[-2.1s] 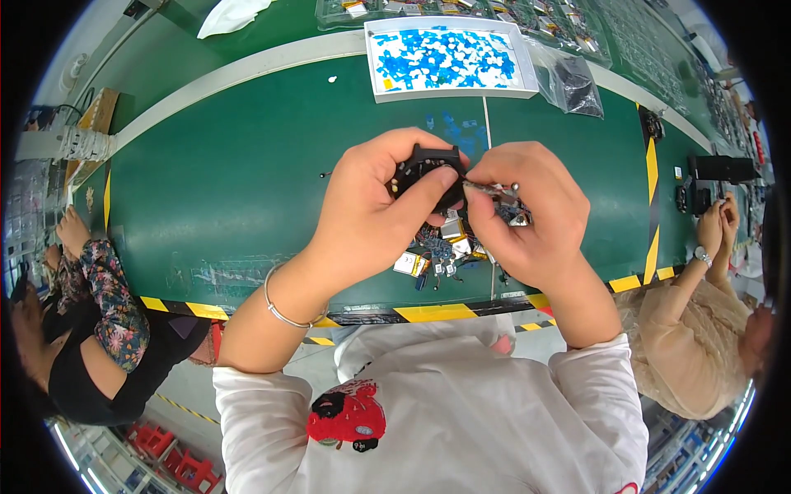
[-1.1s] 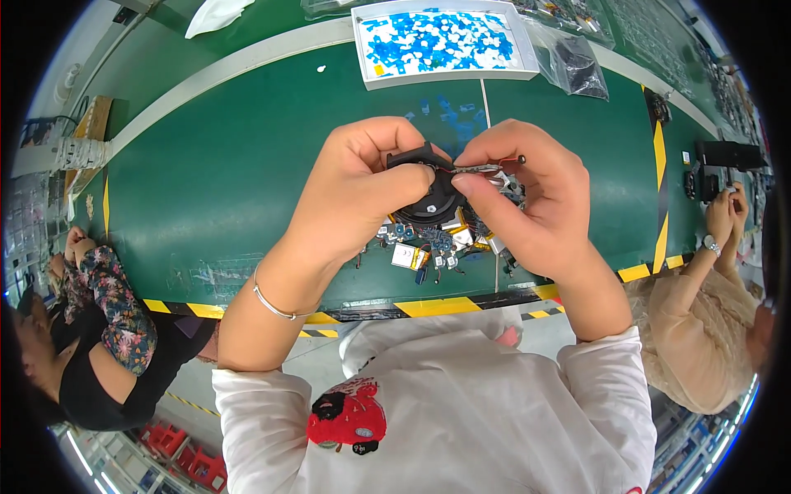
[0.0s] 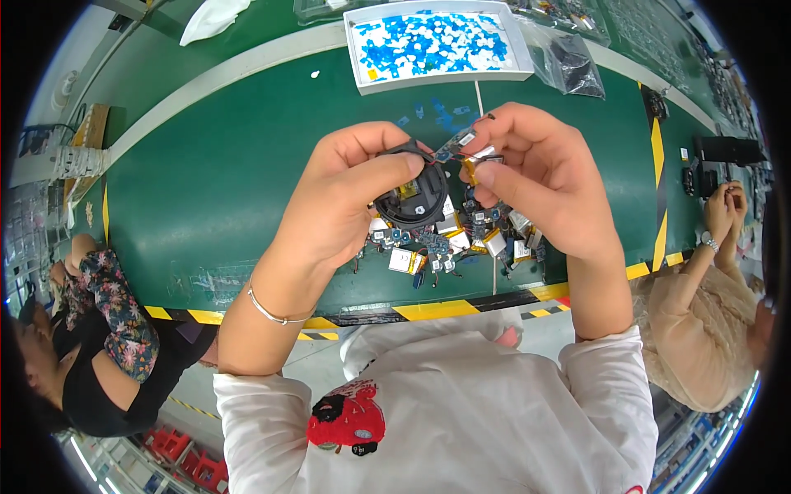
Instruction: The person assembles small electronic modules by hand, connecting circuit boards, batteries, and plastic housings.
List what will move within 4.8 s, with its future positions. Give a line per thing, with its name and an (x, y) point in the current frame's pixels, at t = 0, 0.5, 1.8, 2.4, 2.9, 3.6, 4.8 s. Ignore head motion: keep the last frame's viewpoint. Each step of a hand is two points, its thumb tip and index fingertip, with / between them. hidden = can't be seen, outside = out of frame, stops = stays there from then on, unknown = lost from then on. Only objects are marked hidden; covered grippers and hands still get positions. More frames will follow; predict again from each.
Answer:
round black watch housing: (409, 188) (457, 227) (456, 221) (474, 220) (448, 210) (437, 204) (425, 207)
circuit board with wired battery: (457, 143) (407, 171) (367, 140) (384, 145) (433, 150) (420, 139) (392, 147)
small white adhesive pad: hidden hidden hidden hidden (469, 144) (453, 165) hidden
left hand: (418, 165)/(429, 161) (420, 204)/(416, 195) (391, 150)/(387, 145) (407, 149)/(415, 150) (429, 175)/(450, 142) (440, 188)/(459, 151) (432, 176)/(441, 157)
right hand: (479, 172)/(467, 145) (440, 182)/(428, 171) (460, 140)/(464, 135) (433, 183)/(435, 163) (477, 160)/(478, 144) (472, 179)/(476, 165) (472, 194)/(467, 178)

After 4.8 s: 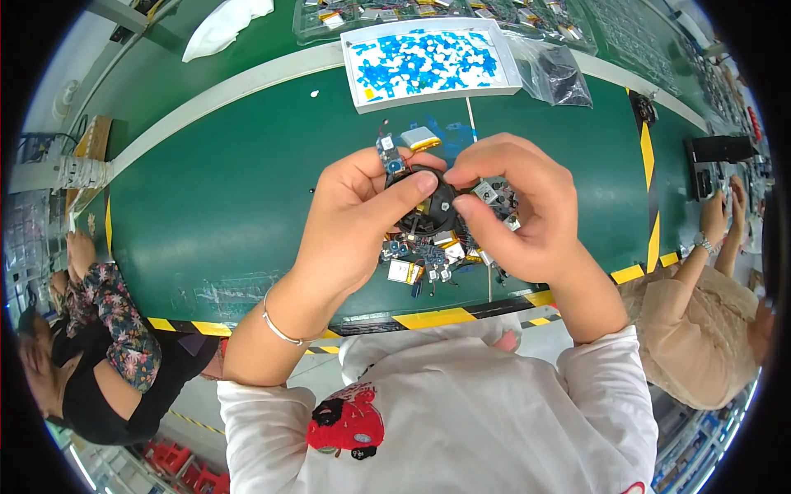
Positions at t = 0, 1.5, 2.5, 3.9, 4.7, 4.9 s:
round black watch housing: (423, 201) (554, 140) (661, 160) stops
circuit board with wired battery: (391, 153) (558, 112) hidden hidden hidden hidden
left hand: (429, 179)/(437, 161) (317, 107)/(312, 107) (293, 96)/(300, 85) (306, 95)/(309, 90) (339, 120)/(333, 114) (336, 188)/(342, 166)
right hand: (469, 195)/(463, 180) (577, 142)/(577, 129) (563, 117)/(568, 96) (532, 132)/(538, 112) (523, 146)/(526, 118) (449, 212)/(440, 186)

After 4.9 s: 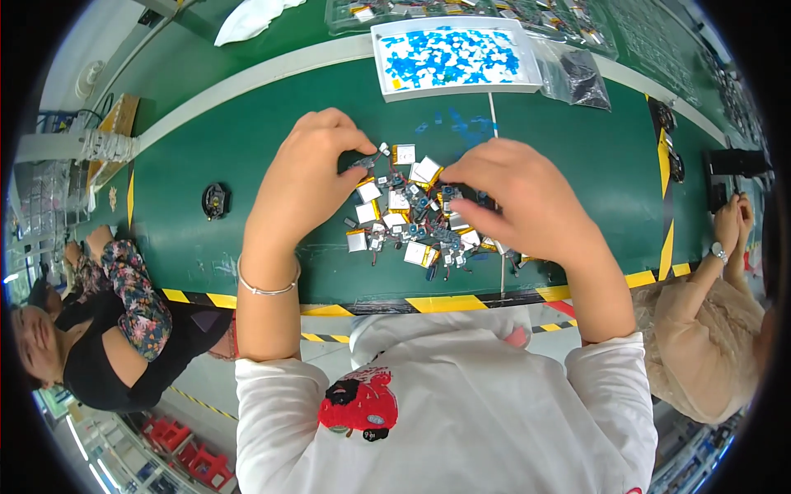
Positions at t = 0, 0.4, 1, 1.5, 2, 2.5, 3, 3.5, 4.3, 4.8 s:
round black watch housing: (215, 200) (215, 200) (215, 200) (215, 200) (215, 200) (215, 200) (283, 162) (357, 136) (436, 170) (440, 177)
circuit board with wired battery: (362, 164) (371, 147) (446, 170) (451, 179) (436, 175) (495, 144) (508, 150) (491, 164) (499, 174) (497, 176)
left hand: (361, 171)/(368, 151) (370, 145)/(374, 133) (444, 189)/(446, 188) (449, 196)/(447, 200) (435, 178)/(438, 181) (387, 173)/(377, 133) (288, 167)/(276, 139) (358, 127)/(362, 110) (439, 165)/(454, 132) (451, 173)/(459, 145)
right hand: (468, 200)/(461, 175) (456, 211)/(447, 191) (468, 170)/(462, 162) (475, 175)/(469, 167) (538, 80)/(536, 48) (500, 151)/(498, 138) (502, 155)/(498, 144) (485, 179)/(481, 163) (487, 178)/(493, 169) (484, 179)/(490, 171)

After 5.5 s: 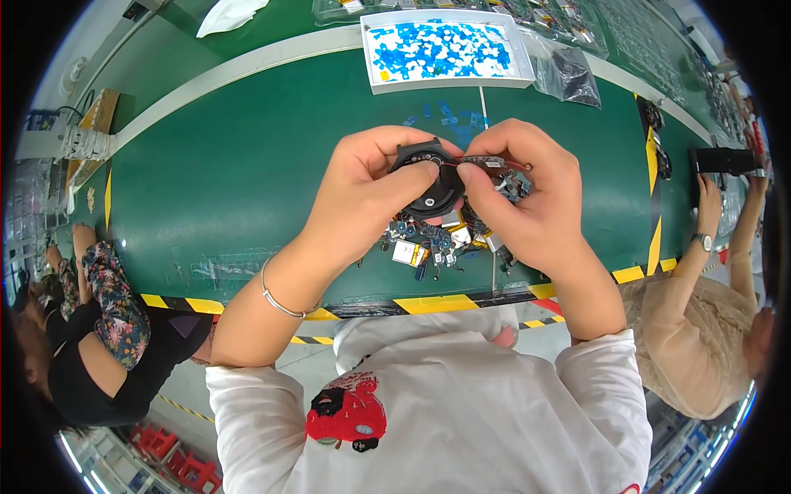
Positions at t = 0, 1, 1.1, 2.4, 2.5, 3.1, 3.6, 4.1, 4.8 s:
round black watch housing: (428, 179) (424, 184) (425, 184) (411, 189) (410, 191) (387, 185) (431, 188) (439, 185) (450, 191)
circuit board with wired battery: (487, 162) (478, 166) (478, 163) (397, 125) (396, 128) (377, 114) (433, 121) (463, 129) (453, 139)
small white adhesive pad: hidden hidden hidden hidden hidden hidden (465, 152) (450, 160) (444, 163)
left hand: (435, 168)/(455, 156) (428, 173)/(449, 155) (427, 173)/(450, 154) (421, 153)/(426, 146) (420, 156)/(426, 150) (399, 142)/(405, 140) (427, 164)/(441, 138) (434, 186)/(452, 140) (440, 197)/(452, 151)
right hand: (472, 170)/(477, 162) (468, 179)/(470, 170) (468, 179)/(469, 166) (451, 167)/(450, 156) (452, 171)/(451, 161) (504, 126)/(496, 113) (476, 169)/(478, 156) (467, 170)/(468, 159) (464, 172)/(459, 161)

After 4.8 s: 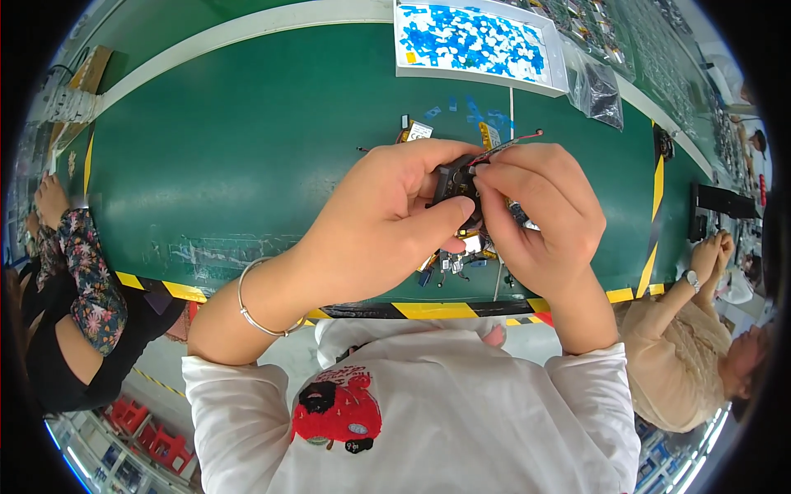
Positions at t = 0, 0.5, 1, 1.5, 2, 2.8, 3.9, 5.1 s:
round black watch housing: (460, 191) (430, 183) (435, 179) (448, 189) (456, 185) (655, 185) stops
circuit board with wired battery: (493, 149) (458, 132) (476, 132) (484, 141) (503, 159) (664, 174) (672, 180) (672, 180)
circuit board with wired battery: hidden hidden hidden hidden hidden hidden (393, 162) (464, 180)
left hand: (464, 208)/(479, 157) (456, 159)/(470, 164) (443, 150)/(481, 169) (433, 159)/(487, 177) (461, 191)/(485, 170) outside (382, 168)/(400, 148) (463, 182)/(472, 185)
right hand: (491, 183)/(492, 173) (517, 186)/(501, 170) (515, 164)/(497, 158) (509, 170)/(493, 160) (510, 170)/(511, 144) (678, 161)/(678, 163) (467, 234)/(460, 216) (478, 158)/(465, 148)

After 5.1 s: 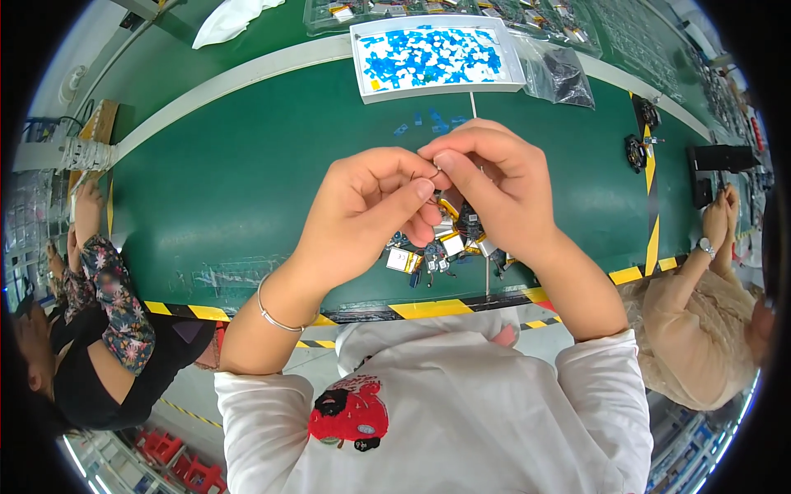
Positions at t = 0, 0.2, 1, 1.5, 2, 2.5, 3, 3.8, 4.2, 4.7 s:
round black watch housing: hidden (159, 207) (159, 207) (159, 207) (159, 207) (256, 155) (444, 157) (434, 156) (421, 165) (436, 173)
circuit board with wired battery: (434, 185) (425, 177) (426, 182) (431, 143) (482, 140) (501, 144) (515, 160) (489, 171) (479, 180) (488, 147)
left hand: (431, 187)/(442, 188) (426, 190)/(434, 179) (415, 182)/(421, 178) (390, 158)/(424, 128) (203, 158)/(200, 151) (260, 152)/(249, 142) (449, 154)/(458, 116) (449, 157)/(457, 128) (438, 158)/(446, 141) (437, 158)/(456, 141)
right hand: (445, 163)/(431, 157) (434, 173)/(417, 161) (506, 87)/(512, 84) (437, 160)/(434, 132) (488, 147)/(484, 136) (480, 154)/(485, 142) (487, 155)/(502, 147) (473, 167)/(484, 160) (460, 176)/(467, 166) (471, 159)/(472, 142)

